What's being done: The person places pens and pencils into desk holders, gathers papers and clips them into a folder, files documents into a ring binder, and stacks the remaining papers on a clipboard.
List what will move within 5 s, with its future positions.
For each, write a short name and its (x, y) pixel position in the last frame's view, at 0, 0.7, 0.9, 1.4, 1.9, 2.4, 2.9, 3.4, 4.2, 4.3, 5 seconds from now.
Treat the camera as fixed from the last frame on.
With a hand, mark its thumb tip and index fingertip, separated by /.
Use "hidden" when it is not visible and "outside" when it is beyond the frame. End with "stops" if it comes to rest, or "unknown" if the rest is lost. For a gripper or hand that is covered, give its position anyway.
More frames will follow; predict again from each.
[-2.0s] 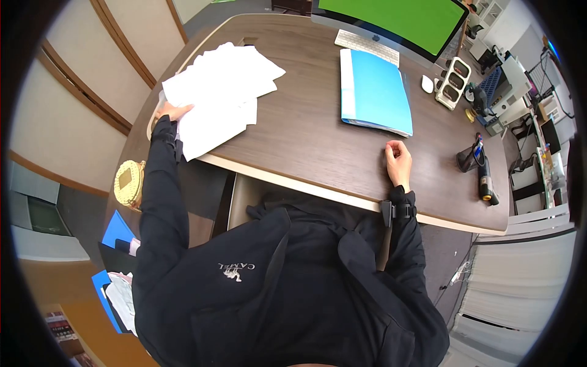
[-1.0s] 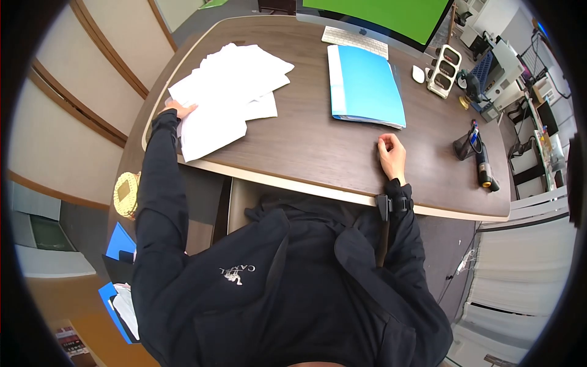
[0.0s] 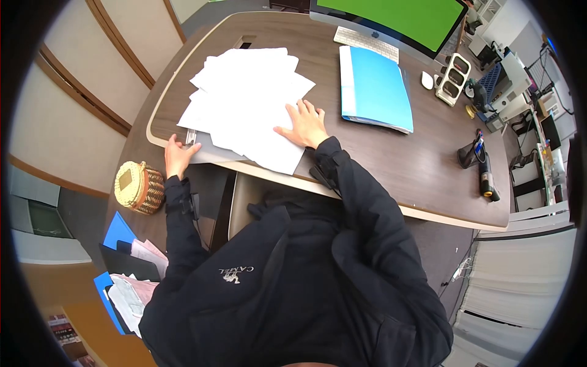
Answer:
gray translucent clipboard: (216, 151) (236, 171) (242, 171) (265, 182) (269, 179) (330, 158) (334, 126) (349, 82) stops
pile of loose white papers: (252, 104) (263, 109) (270, 111) (277, 111) (288, 109) (378, 105) (397, 94) (377, 122) (387, 124) stops
stack of printed papers: hidden hidden hidden hidden hidden hidden hidden hidden (304, 123) (295, 133) (298, 141)
left hand: (198, 146)/(176, 135) (212, 161)/(205, 142) (216, 162)/(210, 142) (222, 167)/(224, 145) (224, 143)/(224, 125) (273, 101)/(285, 78) (301, 76)/(301, 64) (288, 90)/(287, 76) (284, 121)/(272, 95) (276, 126)/(263, 97) (277, 136)/(278, 120)
right hand: (278, 130)/(291, 107) (291, 133)/(311, 97) (301, 127)/(319, 99) (308, 114)/(311, 104) (335, 110)/(337, 103) (425, 144)/(433, 141) (425, 129)/(432, 123) (404, 156)/(415, 149) (367, 144)/(380, 126) (368, 149)/(387, 123) (443, 133)/(442, 122)

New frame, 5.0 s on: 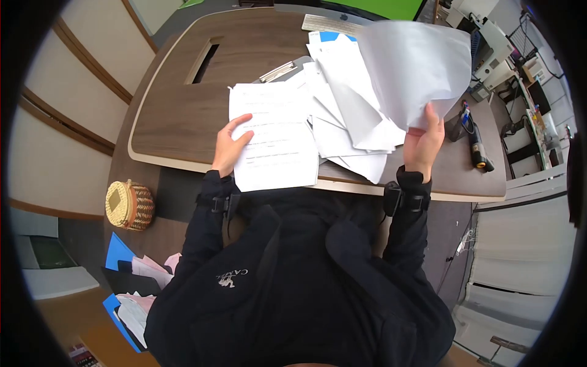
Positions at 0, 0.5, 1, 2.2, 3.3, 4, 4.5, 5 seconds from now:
stack of printed papers: (274, 136) (282, 140) (258, 172) (245, 170) (278, 158) (249, 145) (258, 142) (265, 145)
white printed sheet: (415, 73) (378, 64) (252, 116) (284, 134) (271, 139) (233, 138) (249, 134) (258, 140)
white printed sheet: hidden hidden hidden hidden hidden (359, 97) (401, 95) (325, 137)
left hand: (252, 134)/(251, 117) (252, 126)/(260, 119) (234, 127)/(232, 118) (238, 139)/(238, 130) (239, 138)/(251, 132) (212, 138)/(203, 127) (224, 136)/(224, 123) (244, 129)/(251, 121)
right hand: (423, 108)/(421, 97) (392, 118)/(384, 103) (290, 176)/(287, 166) (285, 185)/(278, 179) (317, 158)/(320, 140) (363, 142)/(370, 120) (440, 98)/(434, 84) (360, 91)/(362, 86)

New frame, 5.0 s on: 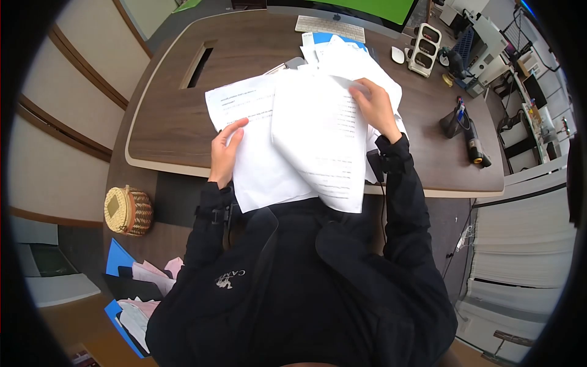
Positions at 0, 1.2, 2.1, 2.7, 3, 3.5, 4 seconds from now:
white printed sheet: (321, 138) (252, 130) (257, 139) (260, 139) (258, 140) (254, 141) (251, 141)
white printed sheet with pink stamp: hidden (348, 93) (349, 86) (388, 80) (365, 109) (343, 131) (341, 128)
left hand: (241, 131)/(247, 123) (224, 135)/(223, 128) (228, 138)/(225, 124) (231, 137)/(232, 126) stops
right hand: (355, 90)/(357, 86) (357, 119)/(373, 104) (366, 128)/(364, 120) (449, 62)/(446, 56) (410, 77)/(421, 72) (387, 121)/(396, 115) (381, 109)/(389, 108)

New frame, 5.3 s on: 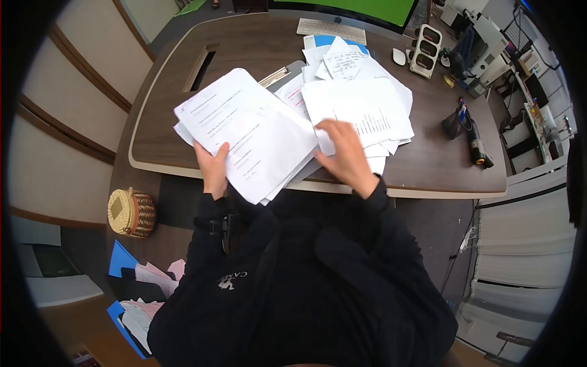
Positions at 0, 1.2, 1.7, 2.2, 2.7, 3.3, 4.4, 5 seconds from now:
stack of printed papers: (249, 140) (254, 124) (254, 137) (268, 136) (253, 149) (255, 151) (253, 158) (254, 163)
white printed sheet with pink stamp: (246, 134) (249, 112) (226, 85) hidden hidden hidden hidden hidden
white sheet with printed list: (358, 112) (319, 79) (283, 132) (277, 133) (249, 144) (251, 146) hidden hidden
white sheet with red text: hidden hidden hidden (379, 106) (379, 106) (414, 99) (253, 147) (265, 148)
left hand: (229, 145)/(209, 128) (234, 136)/(227, 114) (240, 125)/(238, 115) (250, 137)/(245, 127) (217, 142)/(204, 130) (227, 149)/(225, 133) (212, 140)/(228, 135) (222, 141)/(225, 139)
right hand: (317, 159)/(318, 134) (314, 116)/(317, 114) (313, 125)/(314, 106) (321, 112)/(327, 116) (360, 138)/(369, 114) (434, 123)/(426, 115) (285, 163)/(290, 141) (353, 76)/(363, 73)

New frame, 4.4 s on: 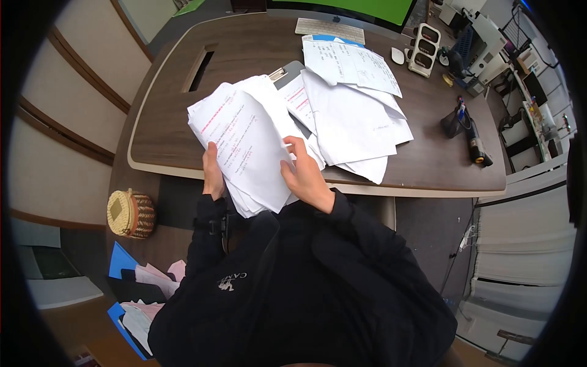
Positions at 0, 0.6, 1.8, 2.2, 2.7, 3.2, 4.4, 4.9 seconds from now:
stack of printed papers: (252, 158) (253, 163) (260, 160) (257, 163) (252, 166) (252, 162) (230, 154) (224, 140)
white sheet with red text: (252, 147) (265, 147) (261, 147) (251, 152) (248, 155) (251, 150) (223, 150) (214, 137)
creased handwritten sheet: (350, 64) (350, 64) (338, 49) (311, 112) (313, 136) (346, 107) (363, 109) (395, 93)
left hand: (211, 141)/(227, 135) (221, 141)/(224, 139) (220, 137)/(220, 135) (221, 139)/(219, 129) (223, 142)/(220, 126) (222, 144)/(200, 118) (197, 153)/(196, 139) (192, 149)/(189, 133)
right hand: (285, 162)/(290, 141) (352, 75)/(362, 72) (361, 74)/(353, 67) (339, 110)/(339, 111) (346, 142)/(343, 135) (373, 112)/(375, 107) (396, 111)/(404, 97) (417, 110)/(431, 102)

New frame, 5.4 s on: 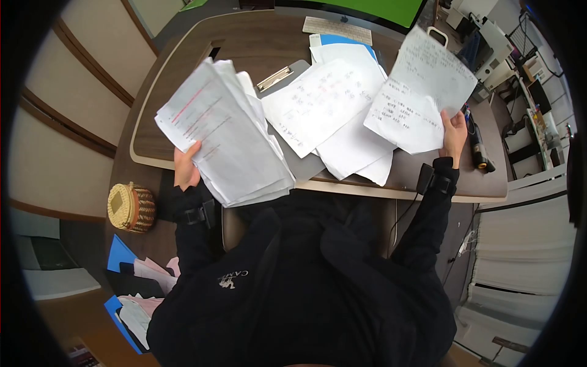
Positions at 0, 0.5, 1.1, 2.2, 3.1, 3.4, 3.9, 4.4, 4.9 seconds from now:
stack of printed papers: (229, 136) (224, 151) (237, 137) (242, 135) (252, 129) (252, 128) (259, 145) (253, 132) (275, 188)
white sheet with red text: (220, 134) (183, 113) (204, 101) (232, 132) (236, 128) (241, 128) (250, 141) (242, 132) hidden
creased handwritten sheet: (420, 92) (316, 106) (311, 99) hidden hidden hidden hidden hidden hidden
white sheet with faint handwriting: (319, 103) hidden hidden (318, 99) (300, 84) hidden hidden hidden hidden
blank-backed white sheets: hidden hidden hidden hidden hidden (348, 109) (348, 109) (351, 99) (265, 120)
left hand: (199, 142)/(193, 125) (203, 140)/(204, 123) (217, 128)/(218, 114) (210, 136)/(208, 126) (216, 131)/(213, 115) (219, 134)/(215, 118) (229, 139)/(228, 127) (219, 136)/(213, 120) (238, 132)/(218, 116)
right hand: (442, 112)/(445, 106) (360, 95)/(359, 88) (356, 92)/(354, 86) (360, 121)/(351, 108) (323, 123)/(321, 118) (308, 147)/(306, 138) (324, 141)/(325, 127) (381, 111)/(388, 103) (306, 158)/(304, 156)

